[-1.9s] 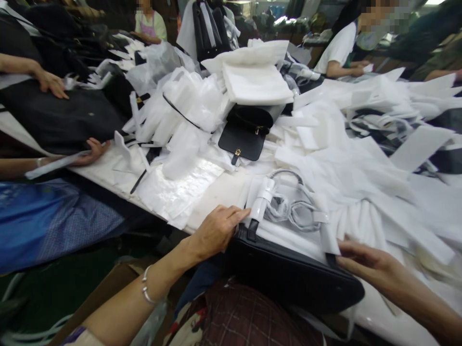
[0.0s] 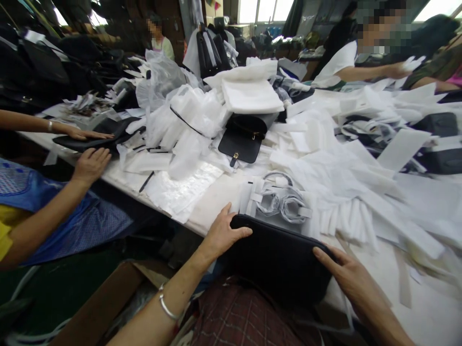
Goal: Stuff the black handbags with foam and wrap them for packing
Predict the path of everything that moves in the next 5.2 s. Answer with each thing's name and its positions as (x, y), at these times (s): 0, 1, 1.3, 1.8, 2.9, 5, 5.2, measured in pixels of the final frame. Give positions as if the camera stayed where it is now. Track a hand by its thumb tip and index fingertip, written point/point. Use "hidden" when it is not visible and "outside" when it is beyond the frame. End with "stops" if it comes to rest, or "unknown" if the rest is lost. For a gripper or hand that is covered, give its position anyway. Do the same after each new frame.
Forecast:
black handbag with gold buckle: (280, 245) (281, 247) (278, 247) (276, 254) (275, 247) (275, 239) (274, 237)
thin white wrapping strip: hidden hidden hidden hidden outside (310, 245) (323, 250)
left hand: (252, 231)/(241, 217) (252, 224)/(247, 220) (252, 222)/(245, 220) (244, 224)/(239, 215) (225, 243)/(248, 230) (251, 192)/(240, 184) (249, 192)/(256, 172)
right hand: (317, 250)/(316, 247) (319, 245)/(317, 250) (321, 247)/(319, 248) (318, 251)/(328, 243) (320, 314)/(316, 258) (298, 217)/(300, 225) (299, 213)/(303, 225)

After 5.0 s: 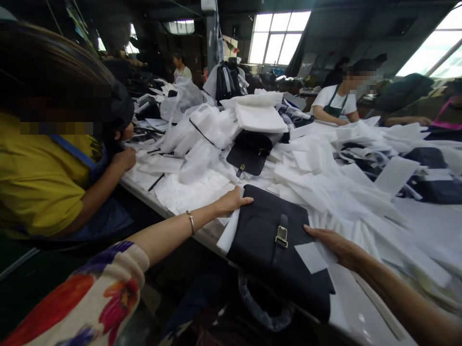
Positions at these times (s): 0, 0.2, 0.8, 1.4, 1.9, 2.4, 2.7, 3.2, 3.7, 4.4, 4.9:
thin white wrapping strip: (313, 257) (326, 261) (319, 247) (337, 240) (346, 228) (285, 218) (274, 211) (276, 212) (269, 212) (257, 208) (285, 222)
left hand: (256, 200)/(245, 193) (254, 200)/(262, 181) (279, 224)/(278, 210) (277, 224)/(280, 210) (276, 224)/(280, 211) (277, 224)/(275, 203) (268, 210)/(274, 206) (261, 198)/(266, 202) (250, 202)/(256, 204) (247, 202)/(252, 193) (232, 193)/(232, 191)
right hand: (301, 227)/(302, 237) (301, 224)/(306, 237) (310, 226)/(309, 233) (350, 236)/(363, 249) (340, 212)/(363, 225) (277, 204)/(281, 213) (277, 198)/(274, 205) (293, 223)/(289, 222) (285, 206)/(281, 214) (258, 209)/(265, 208) (244, 232)/(247, 212)

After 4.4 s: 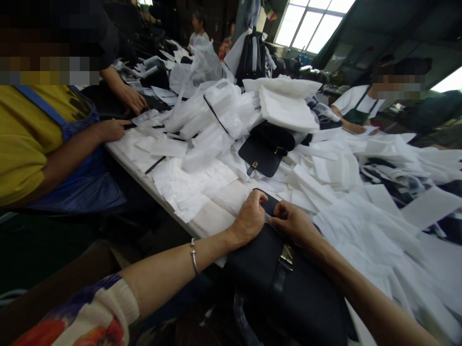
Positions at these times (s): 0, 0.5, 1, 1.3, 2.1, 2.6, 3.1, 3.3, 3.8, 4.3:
thin white wrapping strip: (269, 218) (303, 246) (303, 249) (304, 249) (300, 247) (304, 249) (311, 249) (302, 245) (305, 246) (301, 242)
left hand: (258, 209)/(266, 201) (245, 198)/(245, 195) (243, 217)/(237, 216) (241, 196)/(240, 209) (233, 196)/(227, 201) (241, 184)/(242, 197) (321, 209)/(316, 204) (274, 204)/(276, 206) (287, 227)/(279, 229) (280, 223)/(276, 226)
right hand: (269, 220)/(276, 220) (252, 247)/(256, 220) (250, 253)/(254, 222) (250, 252)/(254, 222) (251, 254)/(255, 223) (249, 253)/(252, 223) (250, 256)/(254, 224) (249, 255)/(254, 222) (249, 255)/(254, 225) (257, 251)/(260, 236)

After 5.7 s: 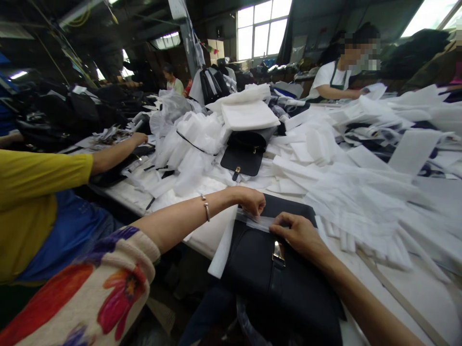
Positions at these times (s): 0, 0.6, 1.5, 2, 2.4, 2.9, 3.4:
thin white wrapping strip: (263, 223) (265, 219) (267, 218) (274, 220) (280, 219) (278, 221) (283, 221)
left hand: (254, 221)/(255, 217) (257, 210)/(258, 214) (254, 208)/(253, 214) (271, 219)/(271, 218) (276, 236)/(276, 231) (273, 232)/(279, 234) (270, 231)/(279, 237)
right hand: (271, 226)/(274, 230) (275, 215)/(279, 228) (282, 219)/(286, 225) (282, 220)/(285, 227) (289, 222)/(287, 221) (287, 240)/(285, 227) (299, 229)/(284, 232)

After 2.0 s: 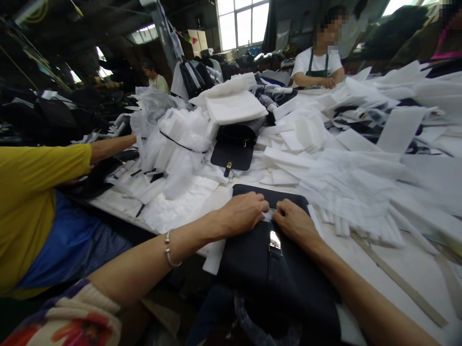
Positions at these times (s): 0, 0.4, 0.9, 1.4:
left hand: (265, 214)/(265, 213) (271, 230)/(271, 225) (267, 227)/(274, 228) (264, 227)/(274, 231)
right hand: (277, 213)/(280, 220) (283, 215)/(281, 214) (281, 234)/(279, 221) (294, 221)/(279, 225)

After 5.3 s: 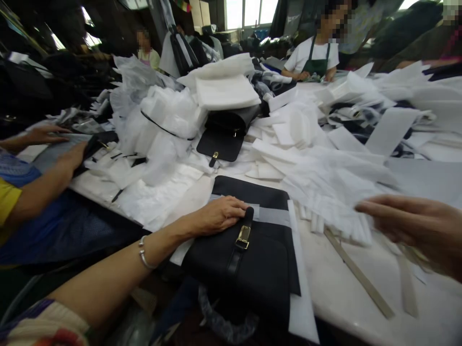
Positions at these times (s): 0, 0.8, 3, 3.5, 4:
thin white wrapping strip: (263, 214) (256, 211) (266, 214) (256, 210) (254, 211)

